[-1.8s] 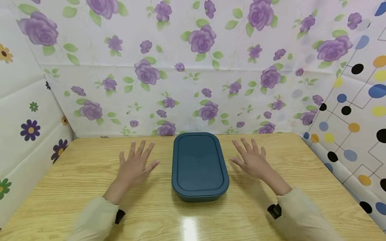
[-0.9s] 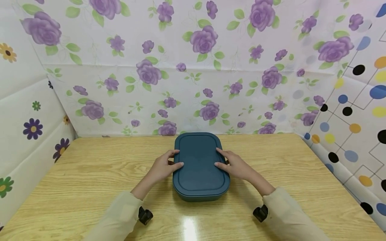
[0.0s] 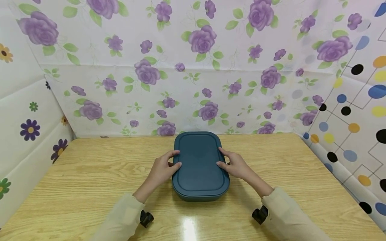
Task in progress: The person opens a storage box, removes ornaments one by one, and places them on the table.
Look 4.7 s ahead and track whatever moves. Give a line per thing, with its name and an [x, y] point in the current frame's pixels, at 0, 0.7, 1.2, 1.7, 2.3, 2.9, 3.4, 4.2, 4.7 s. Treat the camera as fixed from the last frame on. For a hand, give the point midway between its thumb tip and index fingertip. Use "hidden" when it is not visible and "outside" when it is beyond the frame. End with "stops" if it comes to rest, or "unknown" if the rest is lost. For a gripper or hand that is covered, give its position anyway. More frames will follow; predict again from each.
dark blue box lid: [200, 163] [202, 158] [222, 159] [251, 164] [272, 172] [270, 175] [268, 175] stops
left hand: [179, 156] [181, 152] [200, 151] [231, 156] [251, 164] [247, 170] unknown
right hand: [215, 154] [218, 150] [236, 150] [261, 157] [280, 163] [279, 166] [277, 166] [257, 157] [226, 155]

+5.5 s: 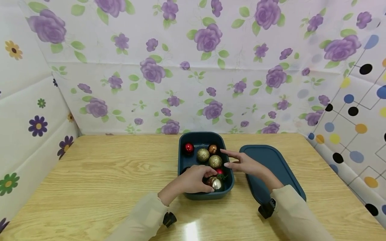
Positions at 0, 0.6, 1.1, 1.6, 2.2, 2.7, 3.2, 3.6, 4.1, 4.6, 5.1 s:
large shiny gold ornament: [214, 184] [215, 184] [213, 180] [189, 159] [145, 148] [126, 151] [124, 154] [125, 154] [130, 155] stops
left hand: [213, 180] [214, 183] [211, 178] [185, 157] [141, 146] [124, 148] [122, 150] [120, 148] [132, 141] [166, 148] [195, 166]

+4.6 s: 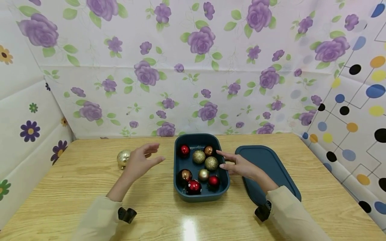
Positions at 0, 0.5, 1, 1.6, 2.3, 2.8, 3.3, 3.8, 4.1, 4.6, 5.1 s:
red ornament with white dots: [194, 187] [194, 187] [193, 187] [196, 188] [195, 182] [182, 162] [156, 156] [149, 159] [149, 161] stops
left hand: [161, 150] [190, 168] [198, 182] [198, 186] [198, 180] [181, 158] [156, 151] [149, 154] [149, 156] [148, 156] [148, 152]

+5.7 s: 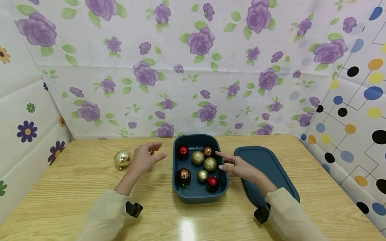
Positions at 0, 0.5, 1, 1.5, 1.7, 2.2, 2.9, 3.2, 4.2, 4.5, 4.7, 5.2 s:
small matte gold ornament: [203, 176] [203, 176] [203, 176] [204, 177] [204, 177] [204, 178] [204, 174] [197, 167] [134, 167] [125, 174] [121, 178] [119, 181]
left hand: [163, 148] [186, 152] [202, 165] [208, 174] [208, 175] [207, 176] [207, 172] [199, 164] [136, 163] [127, 170] [124, 175] [123, 178]

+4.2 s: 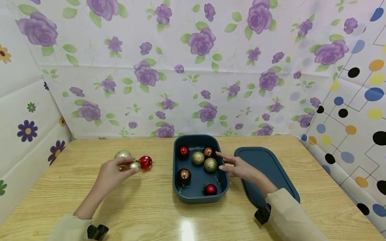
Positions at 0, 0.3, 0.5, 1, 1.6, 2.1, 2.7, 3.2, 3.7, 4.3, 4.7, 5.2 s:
small matte gold ornament: [134, 167] [125, 174] [121, 178] [119, 181] stops
large shiny copper ornament: [184, 176] [184, 176] [184, 176] [184, 176] [184, 176] [184, 176] [184, 176] [184, 176] [185, 176] [185, 176] [187, 172] [179, 162]
left hand: [137, 163] [127, 170] [124, 174] [123, 178] [123, 178] [131, 168] [169, 162] [187, 168] [187, 174] [187, 174] [189, 170] [180, 161]

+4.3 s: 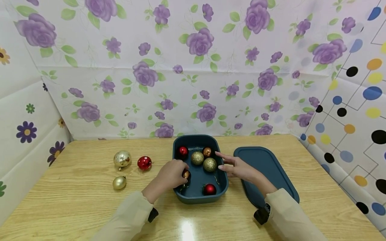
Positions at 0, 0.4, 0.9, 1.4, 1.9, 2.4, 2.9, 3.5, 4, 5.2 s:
large shiny copper ornament: [185, 176] [186, 172] [178, 162] [146, 158] [108, 169] [99, 176] [98, 178] [98, 178] [109, 176] [109, 176]
left hand: [186, 174] [188, 170] [179, 161] [146, 155] [110, 164] [99, 171] [99, 173] [98, 172] [99, 163] [193, 166]

